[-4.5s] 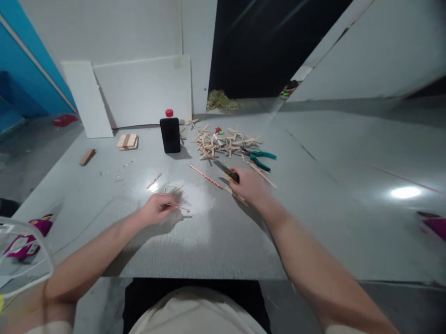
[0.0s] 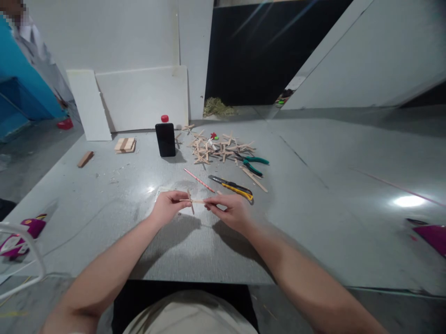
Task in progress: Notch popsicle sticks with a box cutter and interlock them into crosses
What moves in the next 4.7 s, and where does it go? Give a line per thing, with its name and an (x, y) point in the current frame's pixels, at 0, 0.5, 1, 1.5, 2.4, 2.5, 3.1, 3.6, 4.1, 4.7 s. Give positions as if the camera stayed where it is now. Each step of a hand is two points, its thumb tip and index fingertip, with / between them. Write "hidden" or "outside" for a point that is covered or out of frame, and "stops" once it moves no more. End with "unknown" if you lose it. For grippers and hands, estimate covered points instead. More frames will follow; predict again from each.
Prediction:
notched popsicle stick: (196, 201) (197, 202) (197, 203) (198, 200) (200, 202) (199, 201) (191, 187) (189, 187) (191, 186) (198, 195)
notched popsicle stick: (192, 202) (192, 202) (192, 203) (193, 201) (195, 211) (195, 210) (189, 199) (188, 196) (189, 196) (196, 203)
notched popsicle stick: hidden hidden hidden hidden hidden hidden (226, 198) (227, 202) (221, 203) (203, 209)
left hand: (192, 204)/(190, 200) (194, 205)/(193, 198) (193, 206)/(193, 199) (191, 203)/(191, 197) (194, 211)/(190, 211) (193, 210)/(189, 209) (187, 199)/(183, 198) (186, 197)/(183, 196) (187, 198)/(184, 196) (198, 210)/(193, 204)
right hand: (207, 205)/(201, 206) (206, 207)/(200, 207) (207, 207)/(202, 206) (209, 204)/(203, 204) (212, 200)/(205, 194) (215, 198)/(208, 192) (235, 204)/(236, 207) (236, 206)/(235, 207) (226, 208)/(229, 210) (208, 212)/(208, 211)

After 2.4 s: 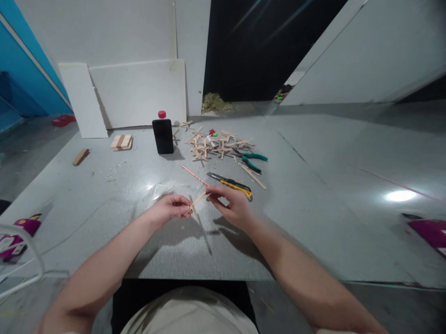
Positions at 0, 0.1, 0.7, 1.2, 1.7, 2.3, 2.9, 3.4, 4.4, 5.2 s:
notched popsicle stick: (198, 199) (197, 199) (189, 185) (187, 185) (189, 184) (197, 192) (197, 192) (196, 194) (197, 194) (198, 197)
notched popsicle stick: (194, 209) (193, 208) (187, 197) (186, 194) (187, 194) (195, 201) (196, 202) (198, 204) stops
notched popsicle stick: hidden hidden (224, 195) (226, 200) (220, 200) (202, 207) (197, 221) (200, 221) (198, 214) (200, 216)
left hand: (192, 209)/(189, 209) (192, 208)/(188, 208) (185, 197)/(181, 196) (184, 195)/(181, 194) (186, 196)/(182, 194) (196, 208)/(191, 202) (195, 202)/(188, 196) (195, 204)/(194, 198) stops
right hand: (210, 198)/(203, 192) (213, 196)/(206, 190) (234, 201)/(235, 204) (234, 203)/(234, 205) (224, 205)/(227, 207) (206, 211)/(207, 209) (206, 222)/(206, 219) (208, 222)/(206, 217) (208, 213)/(208, 213) (209, 214)/(208, 217)

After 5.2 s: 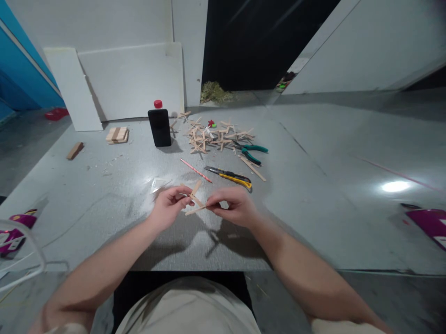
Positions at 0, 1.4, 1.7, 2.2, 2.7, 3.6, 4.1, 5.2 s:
left hand: (194, 199)/(192, 195) (198, 203)/(193, 198) (198, 209)/(195, 196) (198, 215)/(197, 194) (195, 214)/(195, 200) (194, 212)/(195, 198) (195, 214)/(196, 197) (174, 190)/(192, 190)
right hand: (207, 207)/(205, 210) (208, 213)/(208, 216) (206, 210)/(202, 213) (204, 215)/(203, 216) (202, 218)/(199, 218) (204, 214)/(203, 214) (205, 214)/(203, 214) (211, 208)/(213, 210)

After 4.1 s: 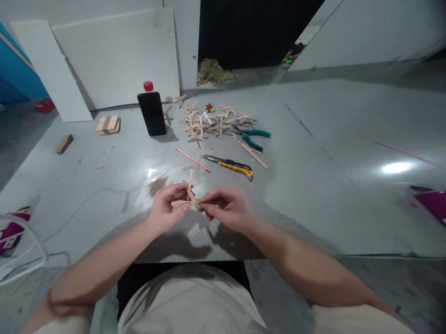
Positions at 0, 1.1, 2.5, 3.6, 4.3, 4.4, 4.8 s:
notched popsicle stick: (187, 203) (195, 203) (193, 195) (190, 203) stops
left hand: (189, 208)/(191, 189) (167, 183)/(187, 181) (187, 188)/(191, 185) (197, 204)/(194, 191) (195, 202)/(194, 190) stops
right hand: (200, 207)/(199, 207) (207, 200)/(208, 202) (196, 197)/(196, 197) (195, 205)/(192, 205) (195, 204)/(192, 205) stops

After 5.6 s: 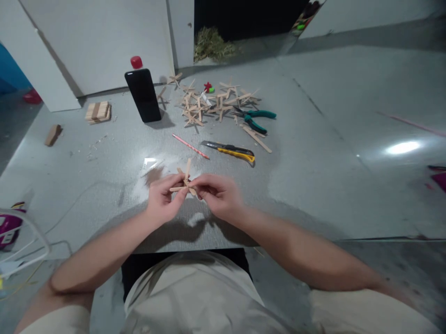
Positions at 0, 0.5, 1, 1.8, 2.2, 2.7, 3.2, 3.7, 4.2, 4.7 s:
notched popsicle stick: (187, 173) (185, 172) (187, 174) (188, 180) (190, 180) (191, 182) (192, 184) (191, 192) (190, 197) (191, 197)
notched popsicle stick: (189, 186) (187, 186) (189, 186) (189, 192) (192, 192) (192, 193) (194, 196) (194, 200) stops
notched popsicle stick: (185, 188) (182, 187) (185, 189) (182, 191) (185, 190) (186, 191) (186, 192) (186, 201) stops
left hand: (189, 188)/(194, 181) (184, 186)/(188, 175) (186, 189)/(191, 179) (186, 191)/(193, 186) (188, 192)/(196, 185) (186, 193)/(197, 187) (188, 197)/(197, 188) (187, 205)/(189, 177) (189, 208)/(192, 186) (197, 224)/(196, 181)
right hand: (194, 188)/(187, 192) (195, 188)/(189, 187) (191, 192)/(192, 190) (192, 191)/(191, 194) (194, 189)/(193, 193) (194, 190)/(193, 194) (196, 192)/(197, 194) (193, 197)/(196, 196) (191, 204)/(194, 200) (193, 199)/(196, 197)

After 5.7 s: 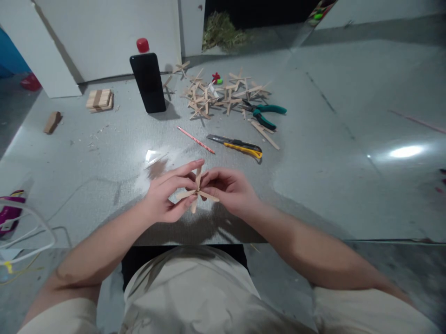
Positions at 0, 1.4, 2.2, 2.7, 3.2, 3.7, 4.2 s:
notched popsicle stick: (197, 188) (195, 181) (197, 180) (196, 178) (198, 179) (197, 176) (200, 170)
notched popsicle stick: (201, 193) (200, 188) (201, 184) (200, 184) (202, 184) (200, 182) (201, 180)
notched popsicle stick: (192, 193) (190, 186) (192, 184) (190, 182) (192, 181) (191, 179) (194, 176)
left hand: (197, 199)/(198, 191) (195, 191)/(200, 180) (198, 196)/(202, 178) (192, 187)/(196, 173) (194, 194)/(198, 175) (201, 201)/(199, 171) (198, 200)/(202, 170)
right hand: (200, 191)/(201, 190) (201, 187)/(200, 186) (201, 183)/(205, 181) (199, 182)/(202, 180) (199, 182)/(202, 180) stops

